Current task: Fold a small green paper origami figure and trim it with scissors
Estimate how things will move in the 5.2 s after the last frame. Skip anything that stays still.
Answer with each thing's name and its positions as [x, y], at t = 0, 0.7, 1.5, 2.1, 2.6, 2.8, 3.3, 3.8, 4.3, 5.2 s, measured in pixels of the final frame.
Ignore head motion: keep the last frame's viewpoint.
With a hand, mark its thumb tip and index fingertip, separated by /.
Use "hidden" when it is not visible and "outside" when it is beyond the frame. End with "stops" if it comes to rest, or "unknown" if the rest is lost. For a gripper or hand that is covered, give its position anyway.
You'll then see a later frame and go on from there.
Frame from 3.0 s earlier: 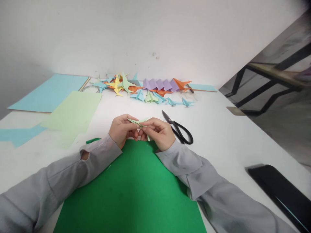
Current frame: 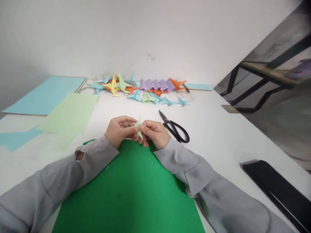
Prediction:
small light green origami figure: [138, 127] [140, 127] [141, 129] [142, 134] [143, 137] [144, 134] [148, 130] [146, 125] [139, 131] [139, 125]
left hand: [143, 130]/[137, 123] [141, 122]/[138, 131] [145, 131]/[140, 135] [145, 137]/[141, 144] [146, 141]/[142, 148] [145, 137]/[140, 142] [144, 129]/[130, 135] [138, 121]/[137, 123] [138, 122]/[139, 126] [140, 128]/[137, 130]
right hand: [137, 126]/[141, 133] [141, 122]/[143, 132] [140, 128]/[145, 137] [137, 135]/[144, 149] [140, 137]/[148, 149] [141, 133]/[147, 145] [145, 127]/[158, 141] [146, 121]/[150, 138] [133, 133]/[136, 145] [137, 129]/[140, 142]

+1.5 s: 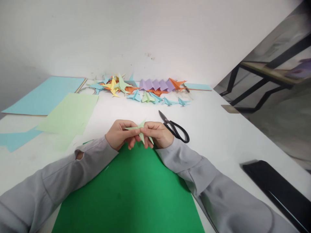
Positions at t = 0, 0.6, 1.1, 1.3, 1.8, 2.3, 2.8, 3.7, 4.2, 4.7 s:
small light green origami figure: [141, 129] [142, 135] [143, 137] [144, 134] [147, 130] [146, 125] [139, 131] [139, 126] stops
left hand: [145, 131]/[139, 135] [144, 137]/[140, 144] [145, 141]/[142, 148] [144, 137]/[140, 143] [144, 129]/[129, 135] [138, 121]/[137, 123] [137, 122]/[139, 126] [140, 128]/[137, 130] [139, 126]/[139, 127] [135, 118]/[134, 112]
right hand: [140, 128]/[144, 137] [137, 135]/[143, 149] [139, 137]/[148, 149] [141, 133]/[147, 145] [145, 128]/[157, 141] [146, 121]/[150, 139] [133, 133]/[136, 145] [137, 129]/[140, 142] [139, 127]/[141, 132] [141, 127]/[141, 124]

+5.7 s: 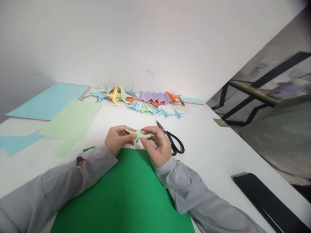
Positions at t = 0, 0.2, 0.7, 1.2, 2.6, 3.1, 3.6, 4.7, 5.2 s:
right hand: [143, 139]/[144, 130] [139, 138]/[144, 126] [137, 139]/[140, 137] [139, 138]/[143, 138] [139, 136]/[143, 135] [139, 136]/[142, 137] [139, 138]/[142, 135] stops

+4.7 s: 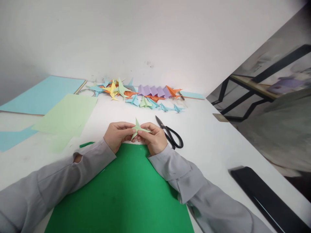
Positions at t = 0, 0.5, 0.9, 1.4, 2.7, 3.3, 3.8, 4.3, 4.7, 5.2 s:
small light green origami figure: [138, 128] [138, 127] [137, 128] [135, 132] [136, 135] [138, 137] [138, 137] [138, 132] [139, 133] [137, 135]
left hand: [139, 130]/[136, 128] [139, 130]/[137, 128] [138, 130]/[138, 128] [138, 131]/[137, 124] [137, 129]/[138, 133] [140, 138]/[139, 133] [139, 137]/[139, 133] [138, 133]/[136, 130] [138, 134]/[137, 131] [140, 135]/[138, 134]
right hand: [137, 131]/[140, 128] [138, 131]/[141, 128] [137, 131]/[141, 128] [137, 133]/[141, 131] [140, 136]/[139, 137] [140, 136]/[139, 133] [140, 136]/[139, 138] [135, 136]/[139, 133] [135, 134]/[139, 134] [134, 135]/[138, 136]

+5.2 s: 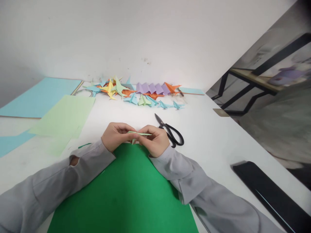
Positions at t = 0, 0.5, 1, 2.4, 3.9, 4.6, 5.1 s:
right hand: [133, 135]/[138, 136] [136, 133]/[138, 132] [137, 133]/[136, 132] [142, 128]/[139, 129] [134, 134]/[137, 131] [136, 132]/[137, 132] [137, 132]/[137, 131]

